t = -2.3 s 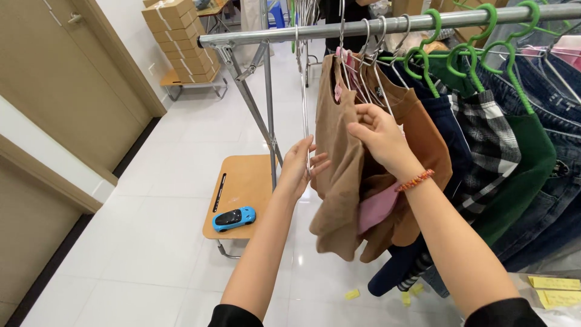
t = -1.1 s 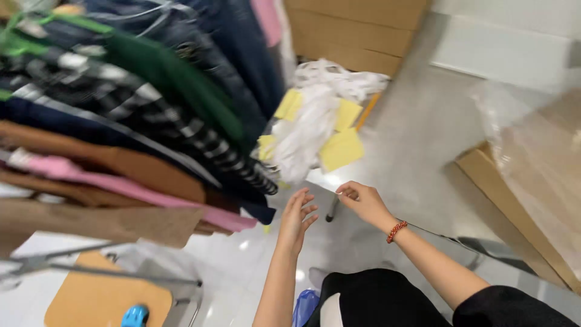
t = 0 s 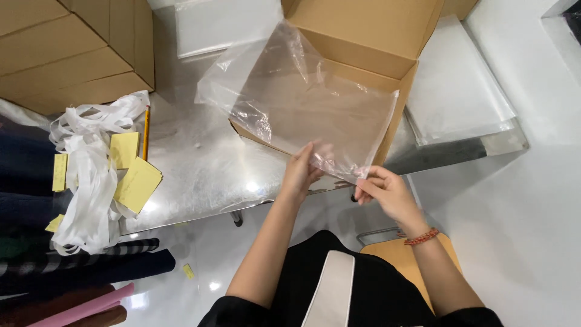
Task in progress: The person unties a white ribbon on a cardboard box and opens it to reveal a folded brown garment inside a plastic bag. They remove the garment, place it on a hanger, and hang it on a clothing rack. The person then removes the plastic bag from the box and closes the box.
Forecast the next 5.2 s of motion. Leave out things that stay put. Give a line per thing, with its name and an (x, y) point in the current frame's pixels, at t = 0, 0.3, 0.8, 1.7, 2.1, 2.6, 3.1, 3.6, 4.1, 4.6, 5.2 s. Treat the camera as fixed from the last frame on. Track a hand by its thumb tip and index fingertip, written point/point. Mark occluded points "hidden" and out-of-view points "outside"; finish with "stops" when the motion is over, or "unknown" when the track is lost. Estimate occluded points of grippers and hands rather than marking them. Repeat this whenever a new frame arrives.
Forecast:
clear plastic zip bag: (304, 104) (303, 120) (299, 129) (295, 127) (325, 125) (336, 141) (338, 148) (337, 149) (336, 153) (324, 176) (328, 187)
left hand: (311, 143)/(320, 142) (272, 134)/(283, 130) (198, 169)/(212, 161) (184, 187)/(202, 170) (230, 215)/(232, 206) (234, 135)/(227, 131) (234, 148)/(237, 145) (219, 143)/(216, 135) (208, 156)/(216, 154) (260, 151)/(252, 140) (237, 170)/(249, 178)
right hand: (360, 181)/(357, 172) (398, 187)/(391, 177) (394, 180)/(398, 182) (381, 124)/(380, 112) (414, 121)/(419, 99) (422, 117)/(435, 103) (406, 90)/(405, 88) (410, 75)/(408, 70) (405, 78)/(400, 81) (302, 132)/(295, 131) (241, 169)/(244, 172)

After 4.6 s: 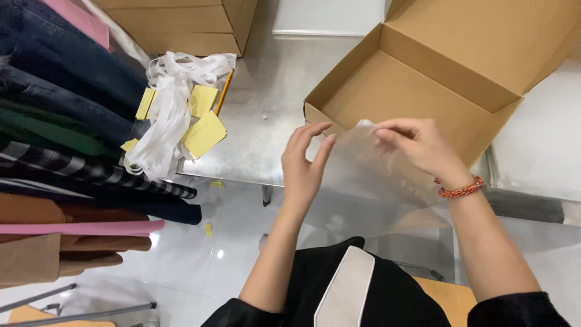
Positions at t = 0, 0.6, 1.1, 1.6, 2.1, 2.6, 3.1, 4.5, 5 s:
clear plastic zip bag: (377, 186) (378, 198) (340, 179) (339, 160) (370, 151) (364, 162) (364, 160) (389, 162) (454, 167)
left hand: (334, 137)/(331, 124) (307, 148)/(313, 160) (260, 140)/(272, 150) (236, 124)/(247, 138) (292, 163)/(282, 150) (295, 160)/(296, 159) (293, 156)/(297, 158) (329, 123)/(326, 109) (383, 129)/(375, 90)
right hand: (379, 133)/(372, 130) (310, 148)/(310, 153) (334, 145)/(340, 149) (436, 101)/(433, 114) (463, 88)/(446, 101) (427, 177)/(453, 143) (438, 176)/(433, 182) (463, 190)/(462, 157) (531, 205)/(528, 193)

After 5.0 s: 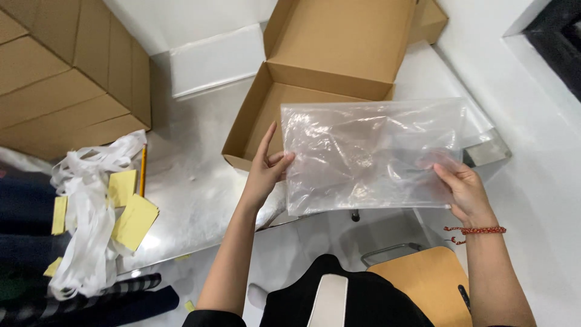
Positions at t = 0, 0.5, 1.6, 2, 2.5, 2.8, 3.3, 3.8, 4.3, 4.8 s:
clear plastic zip bag: (372, 156) (455, 135) (441, 101) (438, 105) stops
plain cardboard mailer box: (322, 91) (319, 90) (306, 86) (306, 90) (307, 86) (312, 83) (311, 83) (310, 106) (307, 116) (314, 118)
left hand: (292, 155)/(274, 123) (318, 196)/(305, 188) (323, 190)/(311, 186) (315, 122)/(314, 126) (308, 97)/(310, 103) (299, 96)/(300, 102) (268, 135)/(273, 136) (258, 173)/(263, 170) (237, 190)/(235, 180) (264, 190)/(243, 169)
right hand: (435, 167)/(428, 158) (475, 175)/(475, 169) (396, 106)/(404, 87) (377, 91)/(375, 76) outside/(382, 28) (364, 10)/(390, 7) (371, 39)/(383, 12) (393, 71)/outside (400, 122)/(388, 124) (394, 131)/(393, 131)

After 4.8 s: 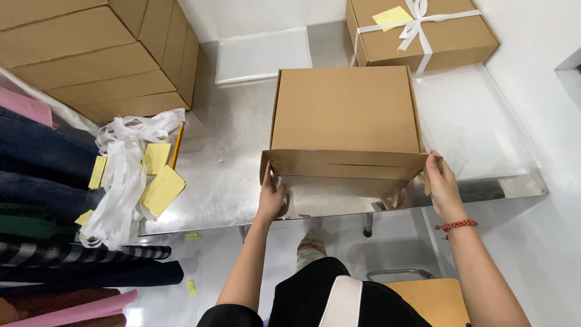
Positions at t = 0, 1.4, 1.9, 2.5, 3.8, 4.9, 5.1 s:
plain cardboard mailer box: (347, 125) (348, 97) (343, 86) (347, 93) (345, 126) outside outside
left hand: (286, 187)/(269, 162) (247, 124)/(221, 105) (248, 106)/(229, 78) (252, 109)/(225, 76) (225, 150)/(212, 113) outside outside
right hand: (429, 150)/(427, 150) (456, 104)/(459, 83) (454, 85)/(458, 63) (461, 84)/(467, 53) (450, 121)/(463, 74) (96, 6)/outside outside

